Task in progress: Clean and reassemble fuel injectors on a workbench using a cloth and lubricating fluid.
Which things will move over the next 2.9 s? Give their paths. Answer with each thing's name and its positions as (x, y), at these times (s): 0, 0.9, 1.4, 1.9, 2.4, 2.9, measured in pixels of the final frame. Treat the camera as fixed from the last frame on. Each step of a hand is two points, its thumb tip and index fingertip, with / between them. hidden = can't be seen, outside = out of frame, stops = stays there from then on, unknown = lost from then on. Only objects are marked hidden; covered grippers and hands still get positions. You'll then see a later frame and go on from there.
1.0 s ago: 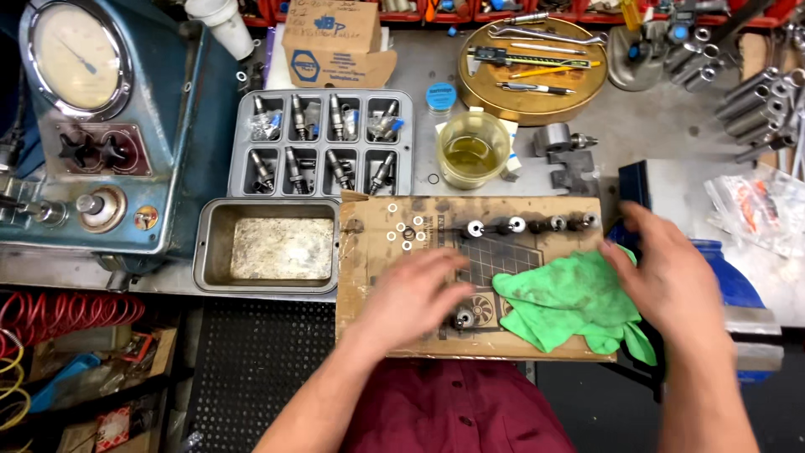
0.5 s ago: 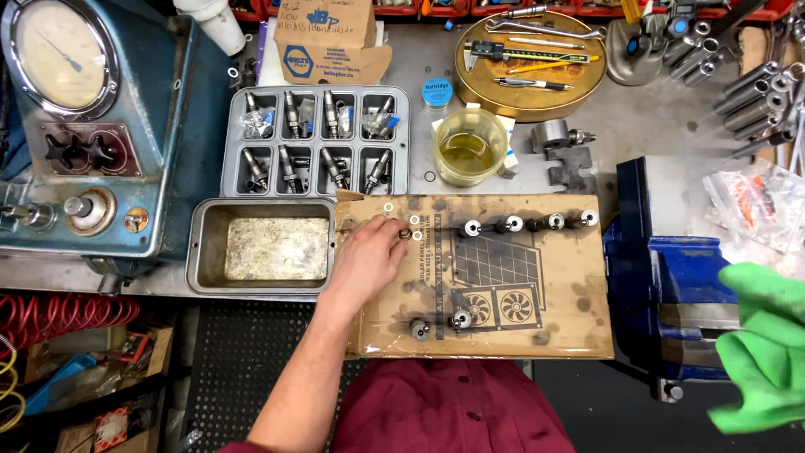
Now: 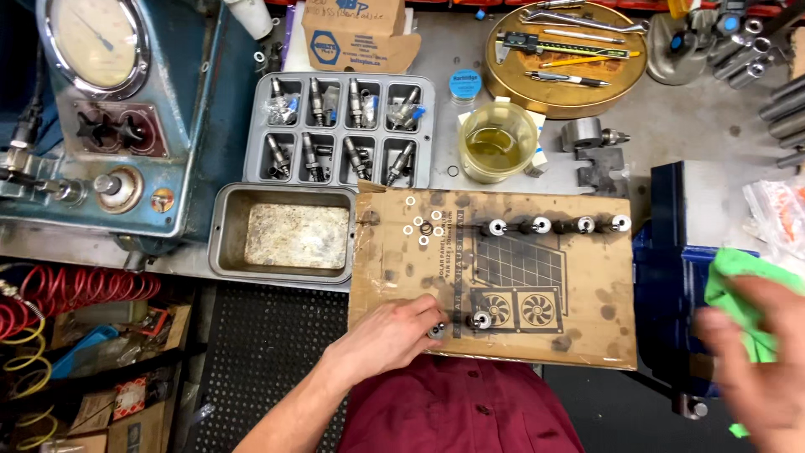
green cloth: (752, 296) (752, 296) (752, 296) outside (746, 391) (768, 325)
dark steel fuel injector body: (436, 330) (560, 290) (587, 307) (724, 348) (659, 336) (696, 322)
left hand: (438, 346)/(441, 323) (430, 234)/(427, 229) (481, 241)/(483, 220) (746, 271)/(746, 265) (695, 322)/(682, 304) (710, 283)/(737, 250)
right hand: (706, 309)/(726, 281) (555, 295)/(541, 264) (585, 320)/(565, 294) (715, 368)/(689, 341) (646, 353)/(662, 322) (697, 348)/(680, 335)

